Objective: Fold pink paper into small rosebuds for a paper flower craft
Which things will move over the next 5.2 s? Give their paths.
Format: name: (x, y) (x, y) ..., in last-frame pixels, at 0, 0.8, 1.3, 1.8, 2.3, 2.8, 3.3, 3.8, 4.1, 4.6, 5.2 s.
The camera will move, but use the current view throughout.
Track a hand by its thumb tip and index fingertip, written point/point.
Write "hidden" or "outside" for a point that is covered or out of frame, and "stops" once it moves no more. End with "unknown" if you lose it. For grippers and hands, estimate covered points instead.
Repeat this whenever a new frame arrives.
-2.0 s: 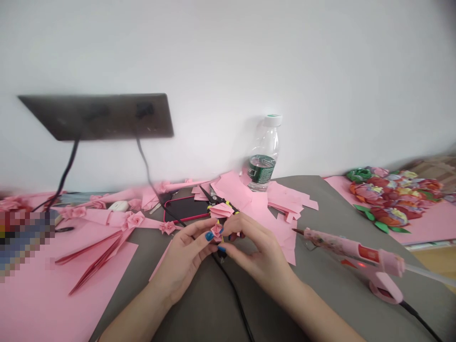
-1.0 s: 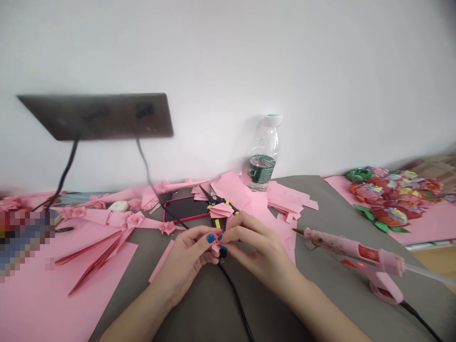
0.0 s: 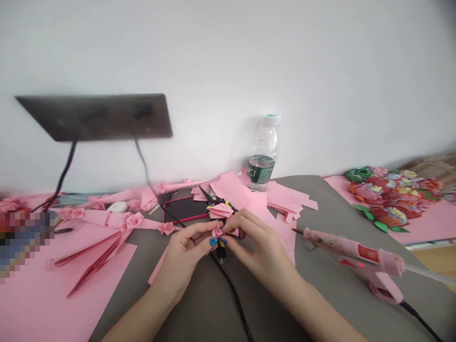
small pink paper rosebud: (217, 232) (216, 241) (218, 242) (219, 234) (219, 236) (220, 239) (217, 237) (218, 235) (217, 233) (220, 239) (220, 242)
left hand: (220, 237)/(218, 224) (220, 236)/(223, 226) (220, 237)/(225, 229) (215, 233)/(221, 231) (217, 239)/(221, 229) (216, 240)/(229, 231) (219, 239)/(229, 229) (219, 237)/(221, 228) (216, 236)/(217, 227) (218, 237)/(220, 230) (218, 235)/(219, 233)
right hand: (227, 232)/(225, 237) (223, 237)/(224, 250) (224, 236)/(225, 249) (227, 231)/(228, 239) (225, 232)/(225, 242) (227, 235)/(226, 249) (227, 238)/(224, 243) (225, 231)/(226, 237) (223, 231)/(225, 236) (223, 238)/(229, 235) (227, 226)/(232, 230)

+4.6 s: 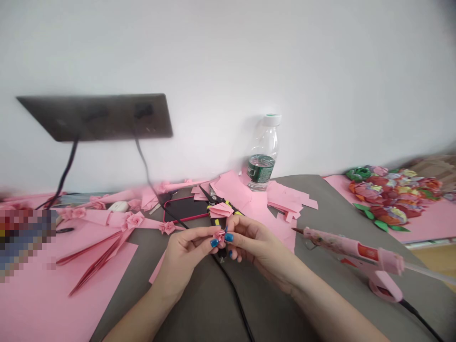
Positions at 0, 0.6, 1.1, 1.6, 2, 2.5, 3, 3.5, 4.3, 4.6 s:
right hand: (223, 237)/(230, 235) (228, 226)/(232, 230) (217, 235)/(228, 237) (219, 237)/(227, 243) (223, 239)/(230, 238) (221, 231)/(226, 233) (219, 232)/(227, 237) (221, 231)/(228, 241) (236, 214)/(237, 228) (220, 236)/(228, 238)

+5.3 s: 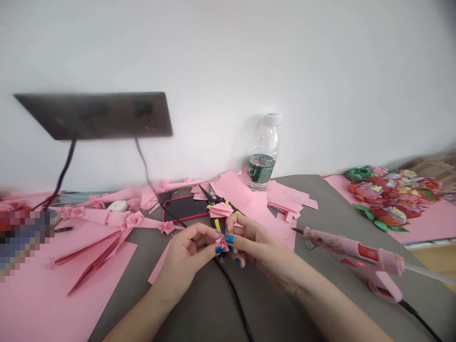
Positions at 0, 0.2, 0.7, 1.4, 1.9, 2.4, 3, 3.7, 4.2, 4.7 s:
small pink paper rosebud: (222, 244) (223, 245) (219, 236) (217, 233) (202, 232) (198, 222) stops
stack of folded pink paper triangles: (97, 260) (97, 260) (97, 260) (97, 260) (97, 260) (97, 260) (97, 260) (97, 260) (100, 247) (74, 253)
left hand: (225, 242)/(219, 240) (225, 245)/(219, 241) (220, 237)/(215, 234) (216, 231)/(212, 227) (201, 223)/(200, 219) (191, 217)/(193, 209) (245, 298)/(234, 318) (245, 301)/(250, 309) (121, 242)/(120, 235) (88, 247)/(77, 260)
right hand: (223, 235)/(231, 235) (226, 239)/(232, 236) (229, 220)/(231, 234) (219, 229)/(221, 233) (223, 223)/(225, 231) (233, 219)/(228, 221) (224, 240)/(209, 234) (212, 245)/(201, 250) (210, 240)/(202, 248) (208, 243)/(204, 249)

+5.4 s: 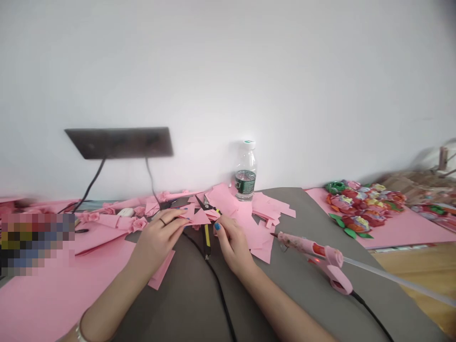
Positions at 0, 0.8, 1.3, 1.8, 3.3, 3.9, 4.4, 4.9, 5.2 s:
stack of folded pink paper triangles: (191, 217) (178, 211) (187, 213) stops
single folded pink paper triangle: hidden (203, 209) (205, 224) (207, 234) (205, 234) (207, 238) stops
left hand: (184, 223)/(190, 223) (163, 219)/(168, 222) (190, 226)/(196, 212) (196, 236)/(207, 227) (205, 234)/(209, 235) (207, 238)/(211, 239) (204, 235)/(211, 243) (196, 230)/(197, 251) (186, 228)/(189, 249)
right hand: (218, 224)/(218, 237) (218, 223)/(217, 202) (215, 222)/(216, 233) (214, 224)/(207, 232) (208, 228)/(210, 237) (210, 227)/(212, 236) (209, 228)/(211, 238) (209, 227)/(214, 241) (210, 227)/(219, 242)

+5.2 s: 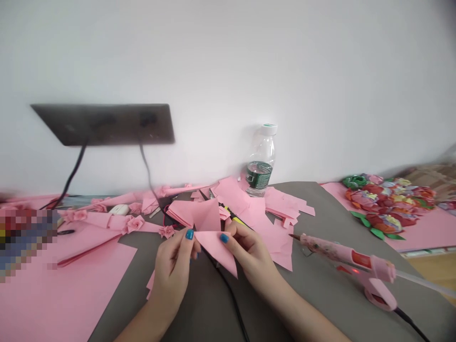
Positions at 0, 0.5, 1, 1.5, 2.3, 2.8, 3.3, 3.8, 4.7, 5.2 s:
single folded pink paper triangle: (217, 247) (221, 249) (220, 252) (219, 247) (217, 243) (219, 231) (220, 226) (218, 237) (218, 237) (218, 233)
left hand: (191, 231)/(195, 258) (199, 234)/(189, 260) (217, 249)/(209, 284) (215, 242)/(209, 276) (219, 247)/(210, 273) (221, 244)/(217, 265) (220, 250)/(214, 268) (216, 241)/(210, 263) (198, 235)/(196, 257) (202, 231)/(201, 227)
right hand: (223, 232)/(232, 249) (223, 233)/(230, 246) (221, 237)/(227, 247) (222, 230)/(228, 241) (222, 227)/(228, 240) (226, 220)/(232, 236) (229, 218)/(235, 234) (226, 226)/(233, 240) (222, 228)/(223, 246) (225, 224)/(226, 237)

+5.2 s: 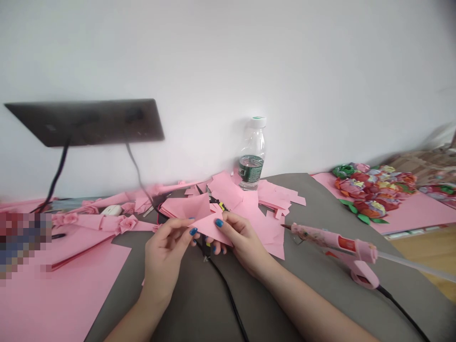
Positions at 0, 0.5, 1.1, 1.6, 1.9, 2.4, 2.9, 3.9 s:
single folded pink paper triangle: (210, 228) (213, 226) (209, 231) (213, 243) (212, 245) (202, 232) (205, 231) (207, 234)
left hand: (194, 227)/(193, 223) (198, 229)/(197, 239) (207, 238)/(204, 252) (207, 237)/(209, 257) (205, 236)/(203, 259) (193, 228)/(191, 249) (202, 232)/(207, 234) (203, 237)/(215, 223)
right hand: (216, 218)/(218, 232) (219, 217)/(218, 227) (215, 220)/(219, 234) (221, 222)/(227, 251) (232, 208)/(227, 233) (197, 251)/(215, 260) (207, 243)/(224, 243) (201, 251)/(214, 239)

